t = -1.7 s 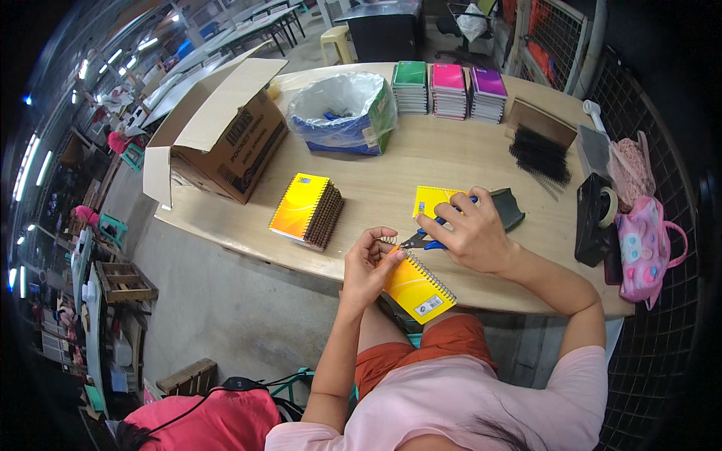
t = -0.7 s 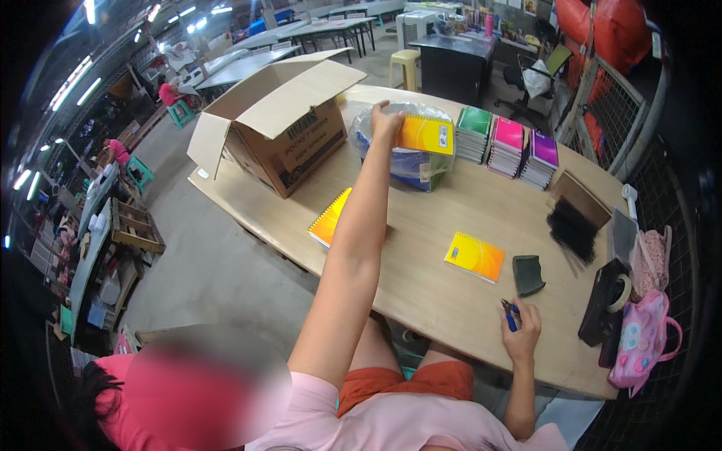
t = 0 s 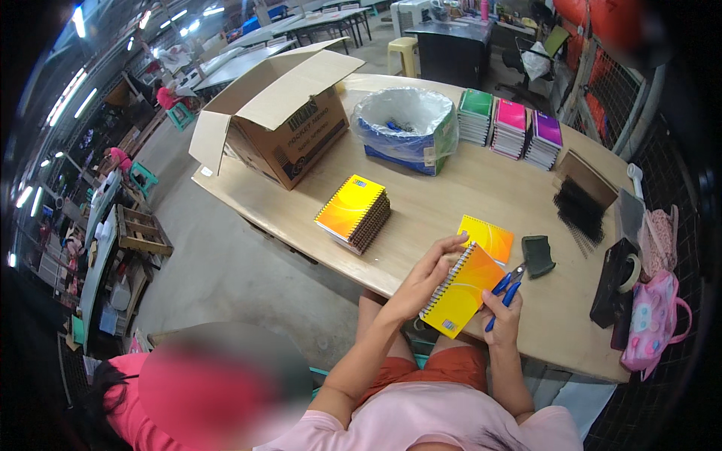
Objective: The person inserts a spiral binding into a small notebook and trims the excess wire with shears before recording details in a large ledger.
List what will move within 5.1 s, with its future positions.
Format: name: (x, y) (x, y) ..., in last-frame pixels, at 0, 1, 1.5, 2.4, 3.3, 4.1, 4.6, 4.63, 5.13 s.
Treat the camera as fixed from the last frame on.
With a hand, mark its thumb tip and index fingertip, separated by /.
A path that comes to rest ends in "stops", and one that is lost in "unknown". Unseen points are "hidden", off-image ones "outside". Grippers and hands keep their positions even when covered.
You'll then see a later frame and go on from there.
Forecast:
yellow spiral notebook: (463, 291) (357, 203) stops
yellow spiral notebook: (486, 240) (486, 240) (486, 240) (485, 254) (472, 258) (476, 269) stops
blue-handled wire shears: (504, 292) (565, 307) (580, 310) stops
black spiral binding coil: hidden hidden hidden hidden (561, 231) (519, 275) (520, 275) (520, 274) (526, 278)
left hand: (459, 266)/(470, 247) (338, 189)/(343, 176) (443, 221)/(439, 205) (466, 256)/(471, 229) (465, 256)/(463, 247) (468, 267)/(464, 258) stops
right hand: (483, 293)/(488, 276) (554, 313)/(574, 295) (568, 264)/(575, 255) (502, 262)/(505, 252) (576, 238)/(577, 234) (515, 275)/(512, 268) stops

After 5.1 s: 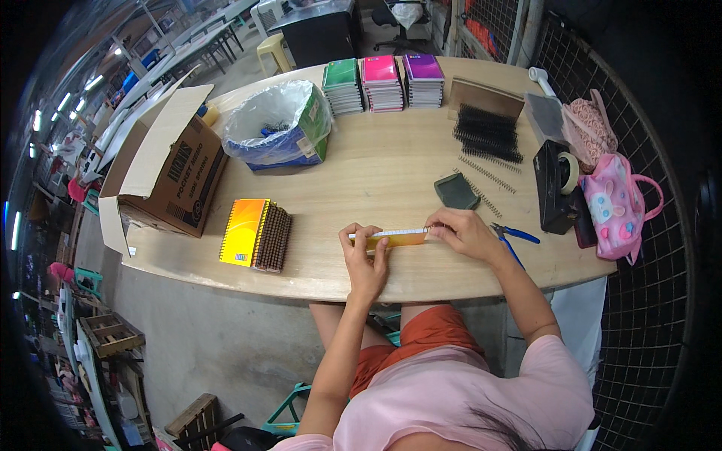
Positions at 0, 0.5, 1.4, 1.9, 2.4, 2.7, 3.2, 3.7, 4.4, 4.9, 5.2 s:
yellow spiral notebook: (391, 237) (392, 238) (392, 239) (396, 239) (399, 242) (400, 242) (399, 238) (408, 245) (396, 254) (397, 259) (393, 270)
blue-handled wire shears: (512, 238) (512, 238) (512, 238) (512, 238) (512, 238) (512, 238) (512, 238) (512, 238) (504, 240) (447, 243) (373, 258)
dark green rubber pad: (457, 192) (457, 192) (457, 192) (448, 193) (427, 212) (422, 224) (403, 219) (393, 225) (404, 206) stops
black spiral binding coil: (449, 225) (481, 220) (465, 232) (457, 237) (448, 242) (435, 239) (411, 233) (420, 239) (400, 236) (402, 240) (396, 251)
left hand: (383, 239)/(377, 232) (386, 239)/(377, 233) (396, 239)/(380, 232) (396, 240)/(380, 232) (399, 243)/(380, 234) (398, 242)/(377, 232) (371, 237)/(349, 218) (378, 238)/(358, 220) (366, 243)/(338, 217) (367, 249)/(332, 223) (366, 257)/(329, 226)
right hand: (433, 232)/(432, 226) (426, 235)/(431, 228) (422, 243)/(415, 222) (458, 211)/(442, 195) (423, 218)/(421, 213) (414, 222)/(407, 223) (401, 211)/(402, 212) (396, 215)/(394, 216) (504, 248)/(512, 227) (453, 248)/(452, 215) (406, 243)/(388, 226)

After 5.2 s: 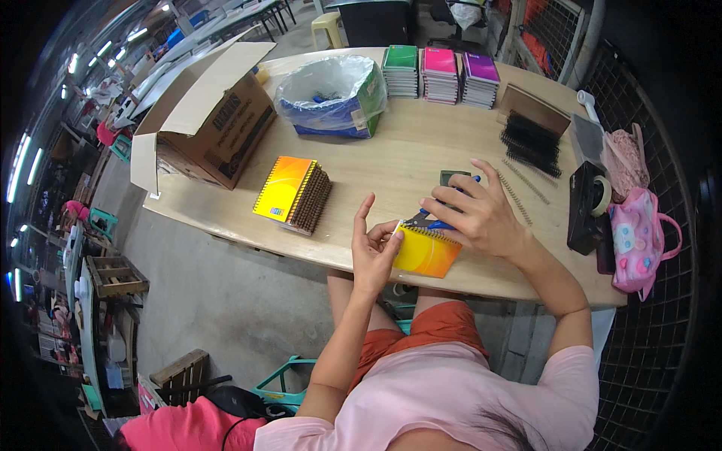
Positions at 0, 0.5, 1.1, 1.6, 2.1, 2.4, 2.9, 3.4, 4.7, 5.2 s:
yellow spiral notebook: (425, 251) (419, 251) (411, 220) (419, 252) (419, 266) (414, 276) (419, 267) (416, 266) (284, 127) (284, 184)
blue-handled wire shears: (432, 220) (429, 222) (461, 212) (463, 220) (435, 221) (438, 223) (444, 219) (434, 226) (502, 238) (504, 235)
black spiral binding coil: (432, 233) (424, 233) (432, 207) (425, 243) (427, 257) (428, 268) (430, 256) (428, 253) hidden hidden
left hand: (403, 234)/(371, 197) (398, 233)/(361, 200) (431, 267)/(430, 247) (400, 226)/(398, 207) (405, 238)/(406, 207) (406, 238)/(411, 215) (405, 235)/(402, 214) (404, 234)/(398, 215) (258, 133)/(261, 117) (291, 222)/(292, 207)
right hand: (445, 226)/(433, 204) (442, 233)/(434, 212) (436, 229)/(450, 206) (444, 234)/(453, 207) (445, 226)/(437, 205) (448, 227)/(443, 209) (453, 225)/(447, 202) (443, 231)/(437, 209) (498, 246)/(506, 223) (498, 248)/(512, 223)

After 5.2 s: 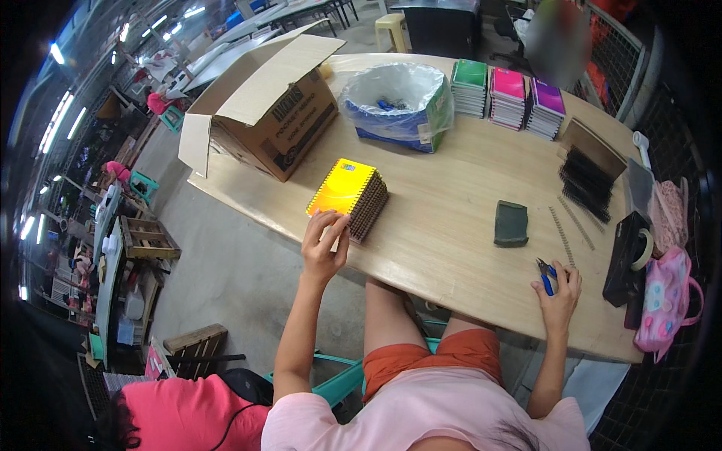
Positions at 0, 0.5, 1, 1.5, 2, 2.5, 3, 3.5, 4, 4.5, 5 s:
yellow spiral notebook: (342, 188) (341, 193) (341, 193) (341, 193) (345, 191) (381, 172) (398, 155) (409, 106) (417, 78) (424, 69) outside
stack of yellow notebooks: (354, 203) (354, 203) (354, 203) (354, 203) (353, 200) (387, 183) (405, 166) (412, 119) (419, 89) (425, 80) outside
plastic-lined blue and green box: (397, 107) (397, 107) (392, 100) (321, 144) stops
left hand: (344, 228)/(348, 215) (312, 246)/(278, 232) (287, 236)/(264, 230) (308, 236)/(307, 216) (311, 216)/(330, 204) (349, 192)/(369, 184) (391, 166)/(397, 165) (404, 112)/(409, 122) (413, 83)/(419, 88) (419, 74)/(425, 79) (434, 145)/(470, 49)
right hand: (538, 286)/(557, 263) (486, 197)/(496, 171) (410, 129)/(412, 109) (368, 143)/(363, 131) (378, 149)/(375, 163) (413, 136)/(400, 155) (486, 228)/(491, 201) (506, 321)/(522, 298) (498, 327)/(515, 305) (496, 334)/(513, 317) (502, 320)/(516, 301)

